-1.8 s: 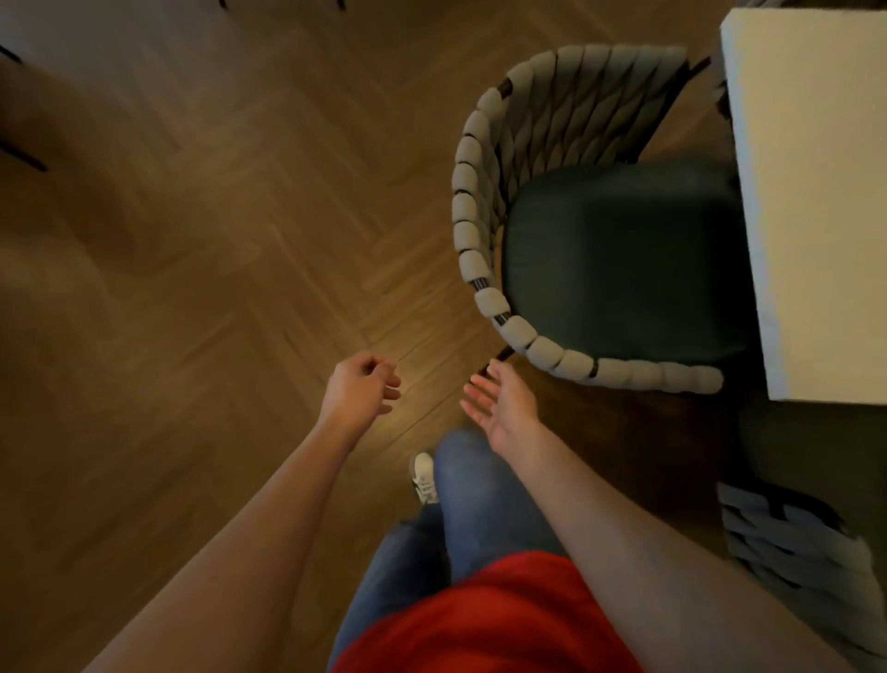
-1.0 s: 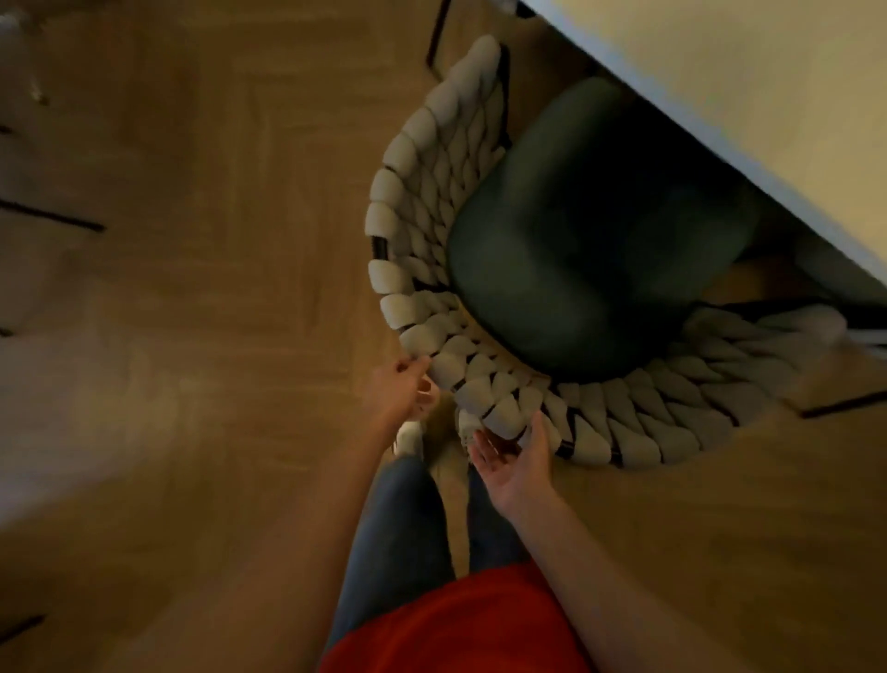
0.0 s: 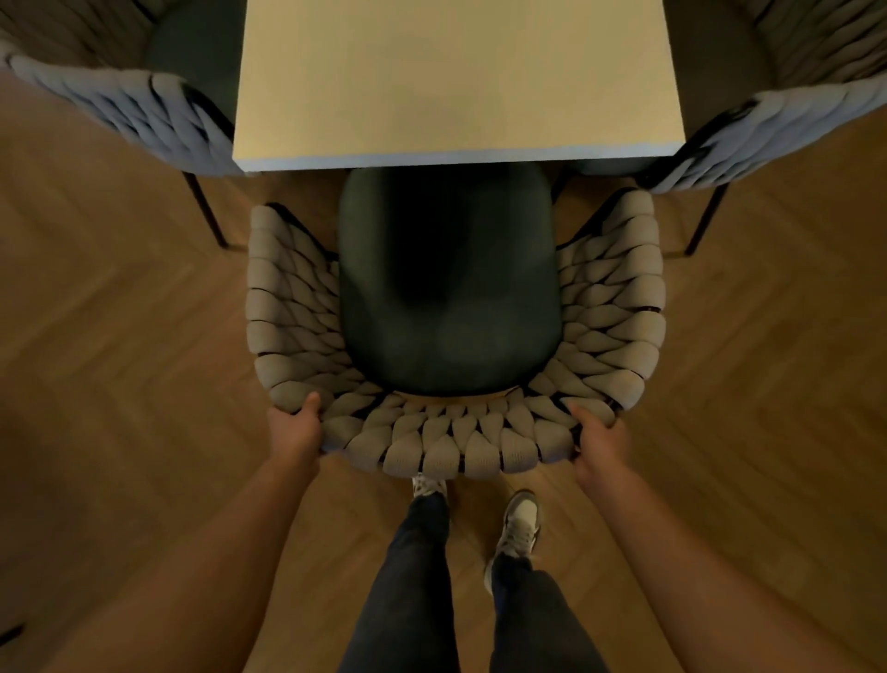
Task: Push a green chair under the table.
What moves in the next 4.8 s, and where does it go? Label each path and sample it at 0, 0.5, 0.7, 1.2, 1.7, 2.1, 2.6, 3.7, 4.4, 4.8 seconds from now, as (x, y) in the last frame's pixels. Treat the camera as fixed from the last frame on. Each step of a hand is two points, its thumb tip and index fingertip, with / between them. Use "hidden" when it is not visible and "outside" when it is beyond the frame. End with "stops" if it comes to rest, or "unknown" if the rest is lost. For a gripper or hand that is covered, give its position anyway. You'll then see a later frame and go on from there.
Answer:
green chair with woven grey back: (450, 291) (453, 291) (448, 282) (439, 267) (448, 282) (448, 275) (458, 287) (445, 267) (453, 271) (464, 282)
left hand: (312, 391)/(299, 396) (313, 383)/(301, 388) (310, 368)/(295, 375) (309, 359)/(291, 359) (311, 381)/(294, 378) (306, 367)/(286, 361) (321, 387)/(299, 380) (307, 359)/(287, 353) (322, 372)/(300, 364) (335, 385)/(313, 376)
right hand: (571, 399)/(586, 402) (571, 399)/(596, 398) (566, 380)/(591, 378) (553, 360)/(579, 354) (564, 388)/(586, 379) (566, 383)/(590, 374) (576, 399)/(598, 390) (554, 364)/(578, 359) (570, 371)/(593, 362) (583, 389)/(606, 381)

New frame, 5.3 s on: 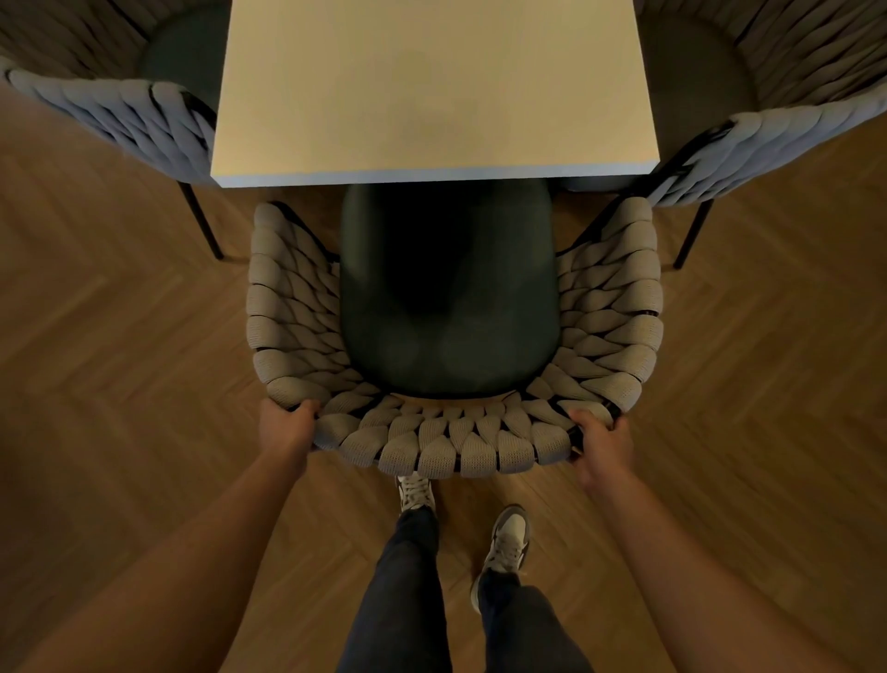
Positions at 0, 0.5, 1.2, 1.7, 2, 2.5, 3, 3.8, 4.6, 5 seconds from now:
left hand: (313, 405)/(293, 395) (312, 409)/(291, 398) (300, 420)/(281, 412) (302, 422)/(282, 412) (303, 423)/(283, 410) (306, 426)/(284, 413) (305, 429)/(285, 415) (305, 425)/(289, 424) (303, 426)/(275, 409) (299, 422)/(271, 403)
right hand: (567, 411)/(589, 401) (568, 412)/(590, 403) (557, 424)/(577, 413) (560, 424)/(581, 414) (560, 424)/(583, 413) (565, 424)/(587, 413) (566, 429)/(585, 418) (567, 430)/(584, 417) (560, 425)/(579, 418) (557, 426)/(575, 417)

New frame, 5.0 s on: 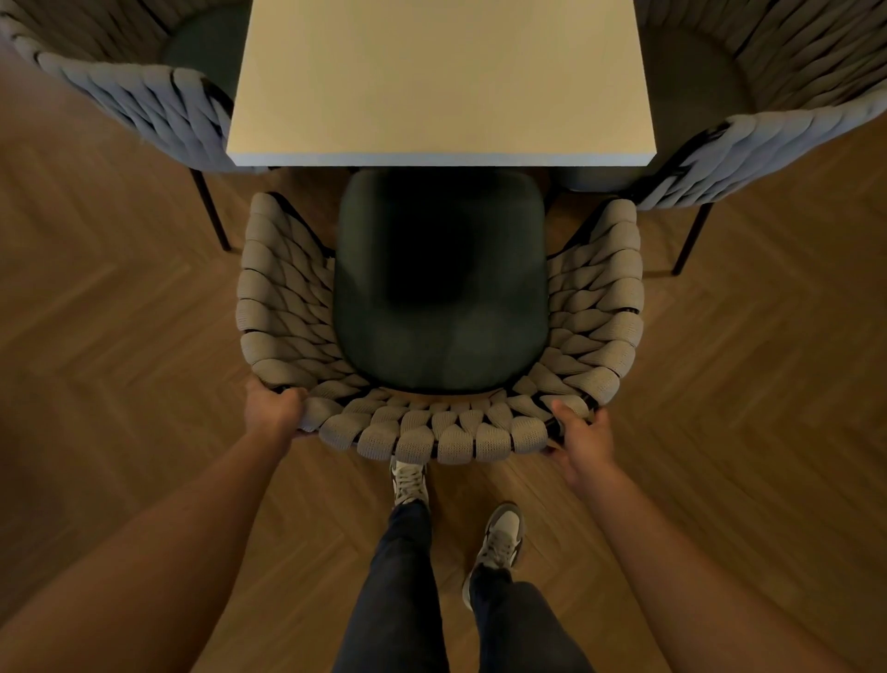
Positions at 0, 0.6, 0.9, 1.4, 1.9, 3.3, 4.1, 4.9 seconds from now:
green chair with woven grey back: (198, 53) (198, 53) (198, 53) (198, 53) (198, 53) (198, 53) (198, 53) (214, 28)
left hand: (301, 392)/(275, 373) (304, 391)/(276, 371) (307, 391)/(279, 373) (305, 390)/(278, 376) (248, 419)/(258, 420) outside outside outside
right hand: (551, 403)/(569, 396) (556, 404)/(572, 397) (558, 402)/(574, 395) (559, 403)/(576, 395) (550, 432)/(545, 437) outside outside outside

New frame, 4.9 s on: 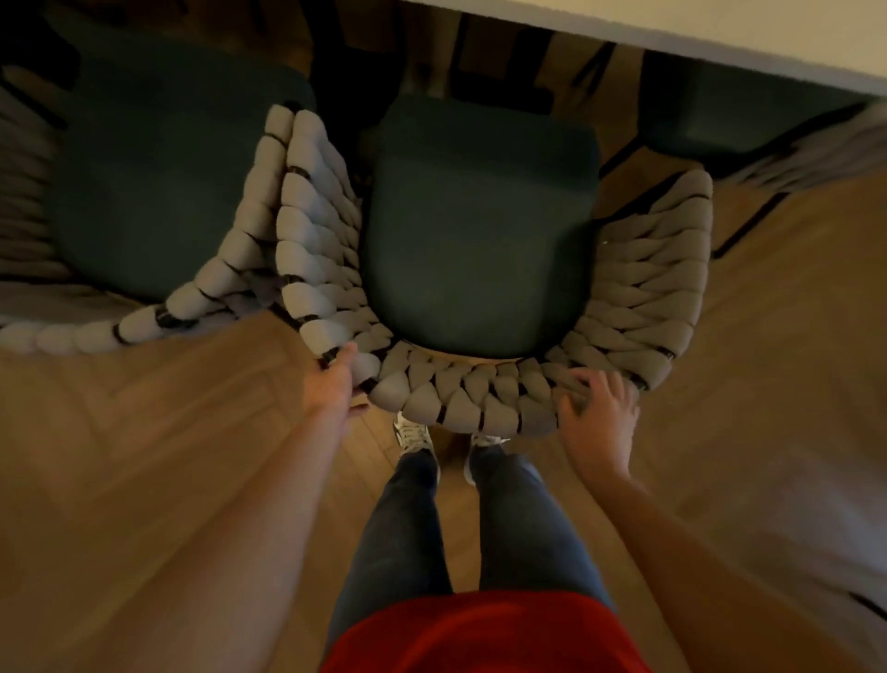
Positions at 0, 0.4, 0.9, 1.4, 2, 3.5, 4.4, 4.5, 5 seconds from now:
green chair with woven grey back: (478, 236) (478, 240) (488, 234) (494, 235) (493, 250) (517, 295) (536, 278) (539, 279) (540, 286)
left hand: (353, 344)/(340, 353) (336, 315)/(310, 322) (342, 317)/(321, 319) (346, 322)/(332, 319) (337, 331)/(319, 327) (358, 377)/(346, 372) (376, 354)/(354, 351) (376, 356)/(355, 352) (376, 370)/(357, 367)
right hand: (564, 395)/(574, 371) (612, 373)/(626, 383) (626, 365)/(637, 367) (627, 375)/(636, 371) (618, 391)/(627, 388) (640, 462)/(644, 455) (657, 437)/(660, 430) (658, 438)/(663, 432) (662, 444)/(665, 436)

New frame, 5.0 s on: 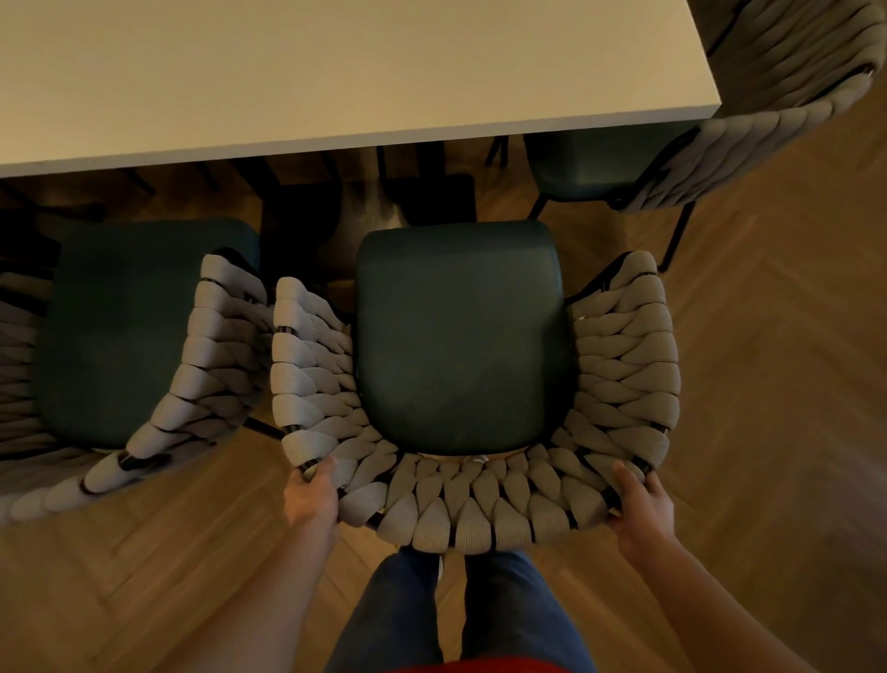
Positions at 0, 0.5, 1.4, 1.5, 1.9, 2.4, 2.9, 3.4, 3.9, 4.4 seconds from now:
green chair with woven grey back: (464, 344) (442, 332) (450, 324) (450, 323) (451, 323) (452, 324) (461, 323) (458, 323) (464, 318) (464, 318)
left hand: (331, 459)/(317, 461) (302, 432)/(289, 439) (313, 423)/(300, 425) (315, 422)/(300, 425) (316, 422)/(299, 426) (318, 422)/(300, 424) (332, 424)/(312, 426) (306, 431)/(305, 434) (108, 549)/(119, 551) outside
right hand: (619, 465)/(625, 456) (580, 442)/(584, 434) (591, 427)/(597, 421) (592, 428)/(596, 422) (593, 428)/(597, 421) (595, 429)/(602, 422) (608, 425)/(614, 422) (620, 414)/(629, 410) (325, 476)/(319, 473) (117, 462)/(162, 447)

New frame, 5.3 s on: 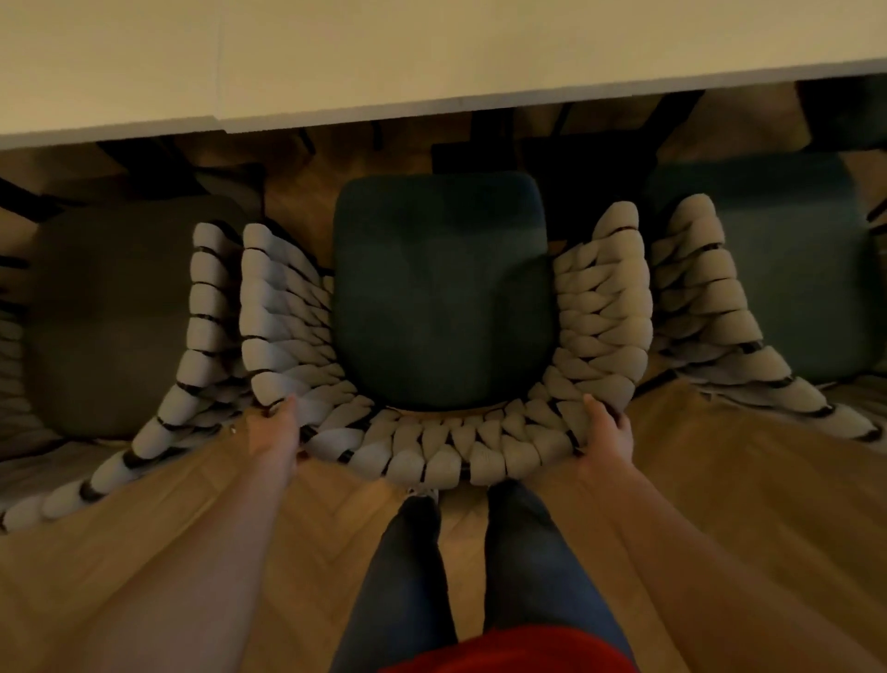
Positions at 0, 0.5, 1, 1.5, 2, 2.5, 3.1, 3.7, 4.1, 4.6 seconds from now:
green chair with woven grey back: (443, 298) (450, 298) (470, 298) (478, 303) (478, 302) (474, 300) (476, 301) (472, 303) (458, 308) (452, 304)
left hand: (296, 399)/(278, 411) (304, 397)/(278, 403) (331, 398)/(303, 402) (352, 416)/(336, 423) (349, 412)/(325, 422) (341, 408)/(319, 415) (345, 409)/(322, 416) (344, 418)/(325, 425) (322, 427)/(307, 433) (310, 417)/(294, 421)
right hand: (585, 396)/(602, 404) (592, 401)/(609, 394) (619, 402)/(638, 394) (643, 401)/(661, 394) (642, 397)/(658, 391) (633, 396)/(647, 390) (638, 395)/(653, 389) (634, 397)/(652, 391) (616, 404)/(635, 397) (606, 400)/(626, 392)

